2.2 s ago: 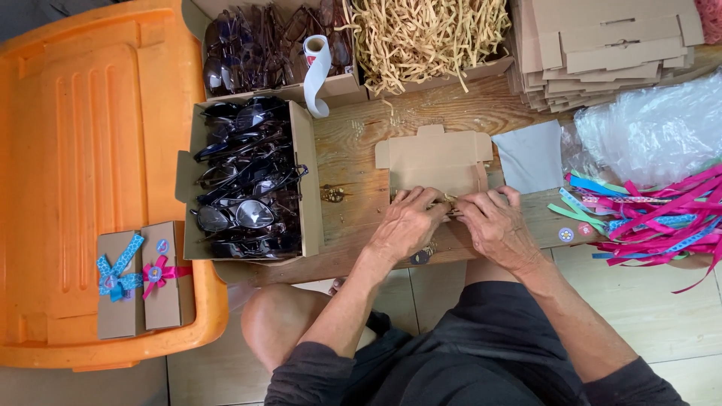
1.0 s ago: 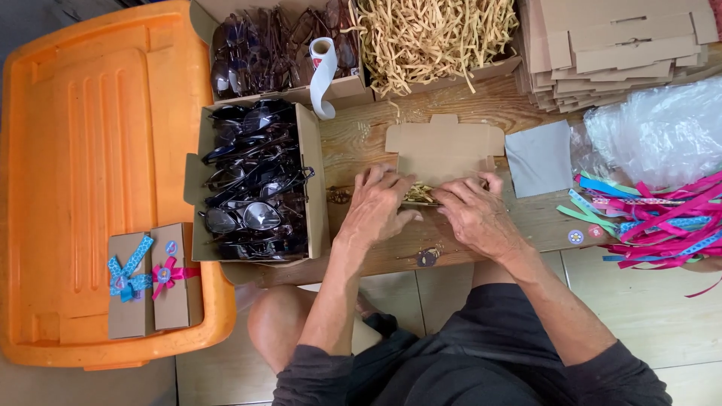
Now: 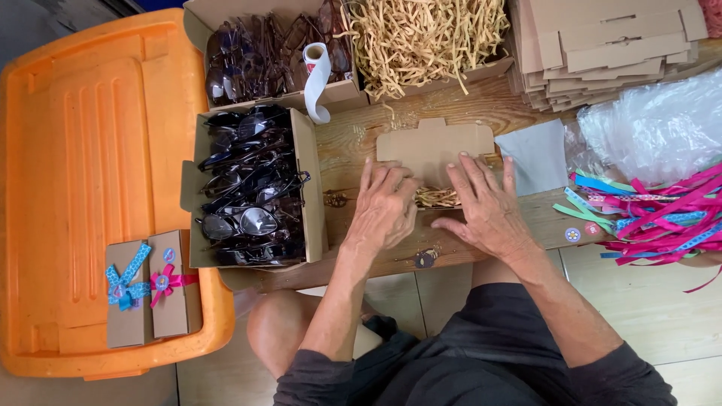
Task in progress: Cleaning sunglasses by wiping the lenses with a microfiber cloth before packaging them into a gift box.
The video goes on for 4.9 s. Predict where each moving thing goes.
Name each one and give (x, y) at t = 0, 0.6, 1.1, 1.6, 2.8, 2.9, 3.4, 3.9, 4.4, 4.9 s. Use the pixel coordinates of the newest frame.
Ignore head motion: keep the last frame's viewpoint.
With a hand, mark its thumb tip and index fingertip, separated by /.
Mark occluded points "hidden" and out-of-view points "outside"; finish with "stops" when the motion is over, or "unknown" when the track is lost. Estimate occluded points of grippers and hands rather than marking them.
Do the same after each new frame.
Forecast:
small bunch of shredded paper: (435, 197) (445, 195) (446, 196) (443, 195) (441, 195) (438, 195) (445, 196) (451, 192) (442, 195) (434, 196)
left hand: (412, 203)/(417, 188) (432, 208)/(423, 203) (434, 204)/(429, 196) (451, 219)/(443, 204) (420, 221)/(414, 198) (420, 222)/(410, 205) (437, 201)/(416, 200) (447, 199)/(437, 190) (417, 187)/(422, 178) (414, 208)/(413, 208)
right hand: (429, 222)/(450, 166) (456, 207)/(464, 175) (458, 207)/(469, 204) (459, 206)/(468, 204) (458, 210)/(460, 184) (460, 206)/(462, 190) (459, 207)/(467, 201) (459, 205)/(472, 200) (457, 215)/(461, 184) (440, 218)/(450, 198)

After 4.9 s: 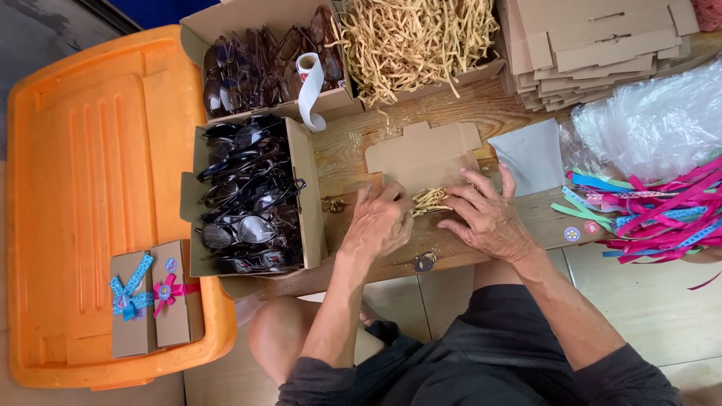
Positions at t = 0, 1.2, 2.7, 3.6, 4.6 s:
small open cardboard gift box: (426, 174) (426, 175) (425, 174) (433, 171) outside
small bunch of shredded paper: (429, 201) (432, 202) (434, 198) (439, 199) outside
left hand: (410, 213)/(409, 213) (401, 210)/(424, 198) (408, 221)/(407, 208) (400, 235)/(387, 208) (392, 224)/(365, 217)
right hand: (435, 222)/(445, 202) (443, 211)/(447, 187) (442, 211)/(459, 195) (478, 213)/(482, 211) (603, 41)/(635, 29)

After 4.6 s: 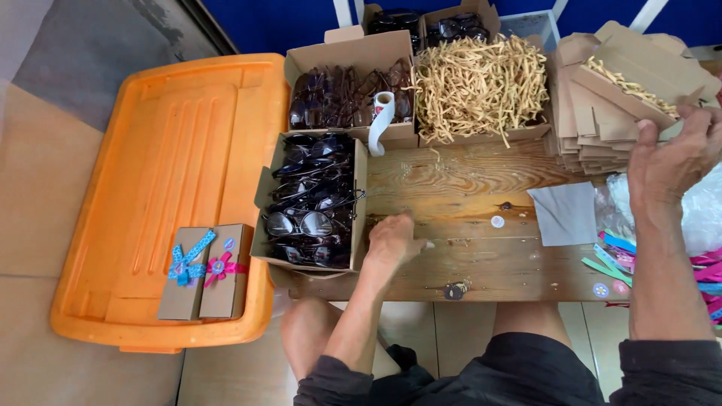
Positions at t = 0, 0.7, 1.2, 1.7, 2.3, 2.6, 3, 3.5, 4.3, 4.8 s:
dark thin-framed sunglasses: hidden hidden hidden hidden (441, 199) (473, 202) (470, 221) (466, 226) (460, 233) (458, 227)
gray microfiber cloth: (564, 213) (564, 213) (564, 213) (564, 213) (564, 213) (565, 209) (500, 196) (479, 195) (456, 208) (461, 198)
left hand: (433, 246)/(408, 236) (421, 244)/(412, 214) (418, 234)/(404, 229) (342, 204)/(350, 197) (456, 235)/(465, 229) (467, 236)/(468, 229) (466, 234)/(460, 209) (468, 237)/(464, 220) (454, 225)/(460, 219) (456, 220)/(464, 207)
right hand: (643, 121)/(672, 115) (395, 168)/(392, 169) (484, 219)/(485, 206) (505, 252)/(508, 249) (503, 251)/(507, 248) (549, 224)/(564, 211) (522, 202)/(519, 200) (484, 200)/(478, 190) (460, 215)/(472, 189) (468, 195)/(484, 175)

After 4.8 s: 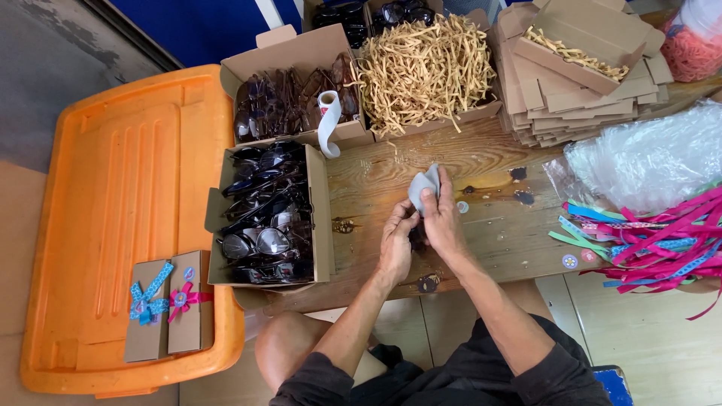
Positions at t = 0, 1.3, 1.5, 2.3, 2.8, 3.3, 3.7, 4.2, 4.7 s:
dark thin-framed sunglasses: (420, 222) (398, 210) (394, 202) (392, 204) (384, 207) (390, 205) (389, 207) (414, 224) (413, 225)
gray microfiber cloth: (424, 188) (399, 249) (402, 237) (403, 228) (400, 232) (407, 227) (403, 235) (418, 204) (418, 202)
left hand: (417, 215)/(424, 200) (395, 204)/(394, 191) (397, 200)/(394, 190) (392, 202)/(392, 198) (392, 203)/(388, 199) (395, 202)/(393, 199) (393, 202)/(391, 197) (410, 210)/(413, 207) (414, 213)/(414, 210)
right hand: (424, 189)/(438, 165) (399, 259)/(391, 246) (396, 233)/(417, 208) (400, 205)/(405, 215) (387, 226)/(399, 222) (400, 211)/(402, 217) (390, 231)/(398, 221) (406, 188)/(419, 176) (404, 200)/(414, 178)

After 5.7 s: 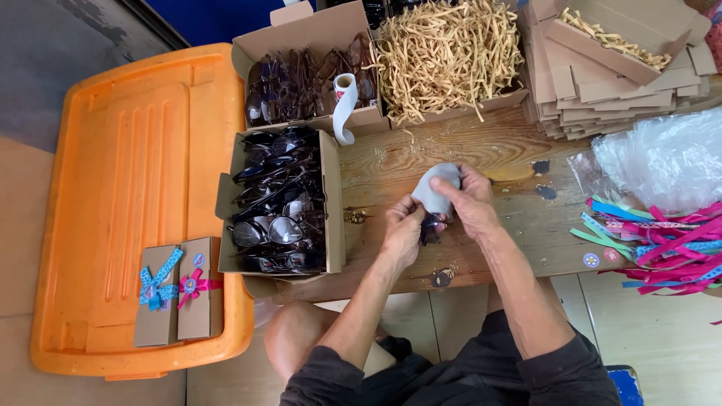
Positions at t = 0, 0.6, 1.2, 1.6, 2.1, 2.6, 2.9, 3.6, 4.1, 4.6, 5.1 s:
dark thin-framed sunglasses: (431, 217) (424, 217) (415, 204) (415, 219) (421, 217) (416, 205) (433, 213) (437, 202) (426, 205) (429, 207) (423, 214)
gray microfiber cloth: (437, 188) (415, 194) (406, 214) (406, 195) (412, 188) (410, 220) (434, 185) (469, 213) (458, 231) (456, 233) (455, 258)
left hand: (434, 201)/(438, 202) (420, 200)/(424, 204) (413, 195)/(417, 202) (415, 202)/(419, 206) (419, 196)/(421, 208) (410, 201)/(415, 198) (437, 198)/(437, 200) (438, 203)/(432, 184) (422, 198)/(424, 197) (425, 198)/(407, 170) (408, 190)/(405, 171)
right hand: (431, 181)/(440, 169) (423, 199)/(417, 178) (399, 251)/(401, 201) (406, 211)/(405, 182) (411, 199)/(412, 171) (412, 261)/(406, 213) (432, 181)/(423, 177) (459, 208)/(462, 191) (442, 222)/(447, 207) (441, 223)/(443, 207) (454, 264)/(449, 235)

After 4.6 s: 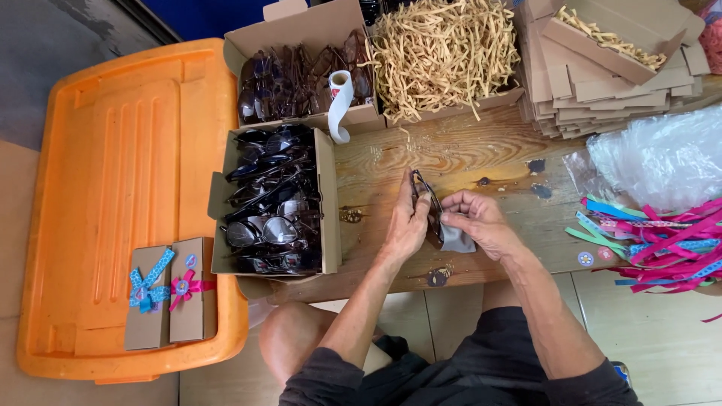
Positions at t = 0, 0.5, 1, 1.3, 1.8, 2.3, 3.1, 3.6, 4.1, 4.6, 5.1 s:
dark thin-framed sunglasses: (428, 206) (422, 214) (431, 218) (430, 221) (429, 224) (427, 226) (432, 224) stops
gray microfiber cloth: (455, 233) (454, 259) (437, 198) (434, 206) (461, 204) (435, 194) (446, 198) (443, 198) (458, 205) (439, 190) (438, 191)
left hand: (424, 197)/(406, 170) (407, 189)/(403, 171) (429, 196)/(429, 179) (428, 197)/(429, 177) (441, 201)/(443, 186) (436, 205)/(441, 202) (441, 204)/(437, 198) (439, 203)/(435, 199) (445, 208)/(443, 198) (435, 198)/(433, 195) (440, 200)/(440, 197)
right hand: (440, 223)/(441, 207) (452, 264)/(448, 235) (440, 191)/(442, 191) (432, 199)/(439, 190) (463, 201)/(458, 196) (450, 196)/(445, 187) (445, 194)/(445, 187) (451, 200)/(450, 197) (456, 199)/(452, 190) (443, 189)/(441, 188) (447, 192)/(446, 190)

